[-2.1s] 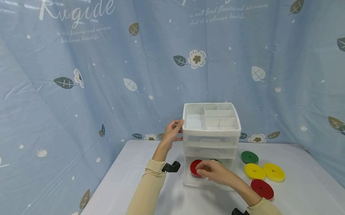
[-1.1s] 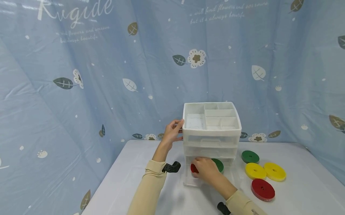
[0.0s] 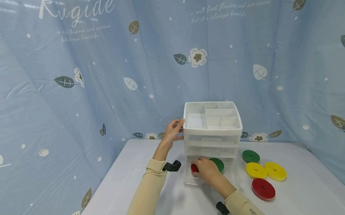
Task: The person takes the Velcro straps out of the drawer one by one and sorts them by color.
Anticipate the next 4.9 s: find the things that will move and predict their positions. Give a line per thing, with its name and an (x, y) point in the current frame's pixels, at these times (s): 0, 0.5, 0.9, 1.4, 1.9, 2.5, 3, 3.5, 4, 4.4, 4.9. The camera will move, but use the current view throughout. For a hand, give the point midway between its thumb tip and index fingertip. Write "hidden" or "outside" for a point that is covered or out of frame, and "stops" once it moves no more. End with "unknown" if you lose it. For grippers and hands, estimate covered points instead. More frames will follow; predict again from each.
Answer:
red Velcro roll: (197, 168) (198, 168) (200, 170) (211, 169) (231, 170) (253, 172) (281, 183) (288, 186) (286, 189) stops
right hand: (192, 171) (192, 172) (194, 173) (205, 172) (223, 172) (246, 174) (273, 188) (282, 192) (280, 194) stops

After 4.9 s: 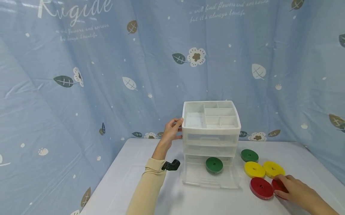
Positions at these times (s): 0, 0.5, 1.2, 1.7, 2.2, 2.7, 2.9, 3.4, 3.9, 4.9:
right hand: (276, 193) (272, 189) (244, 173) (224, 169) (213, 170) (208, 169) (207, 169) (207, 171) (207, 172) (209, 174)

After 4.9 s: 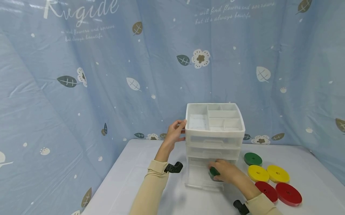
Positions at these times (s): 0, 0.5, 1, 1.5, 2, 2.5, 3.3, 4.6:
green Velcro roll: (216, 171) (222, 170) (240, 166) (259, 158) (266, 155) (268, 156) stops
right hand: (212, 176) (216, 176) (233, 171) (255, 161) (262, 158) (264, 156) (265, 160) (264, 162)

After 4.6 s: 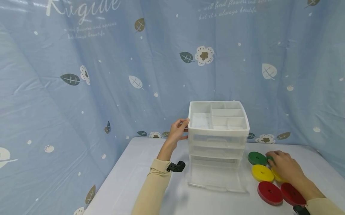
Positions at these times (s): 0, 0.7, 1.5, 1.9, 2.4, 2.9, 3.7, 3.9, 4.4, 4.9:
clear plastic drawer: (217, 177) (217, 177) (217, 177) (217, 177) (217, 177) (217, 177) (216, 176) (216, 173) (216, 165) (215, 162)
right hand: (269, 162) (263, 183) (238, 199) (220, 197) (214, 192) (216, 188) (217, 186) (216, 182) (214, 169) (214, 163)

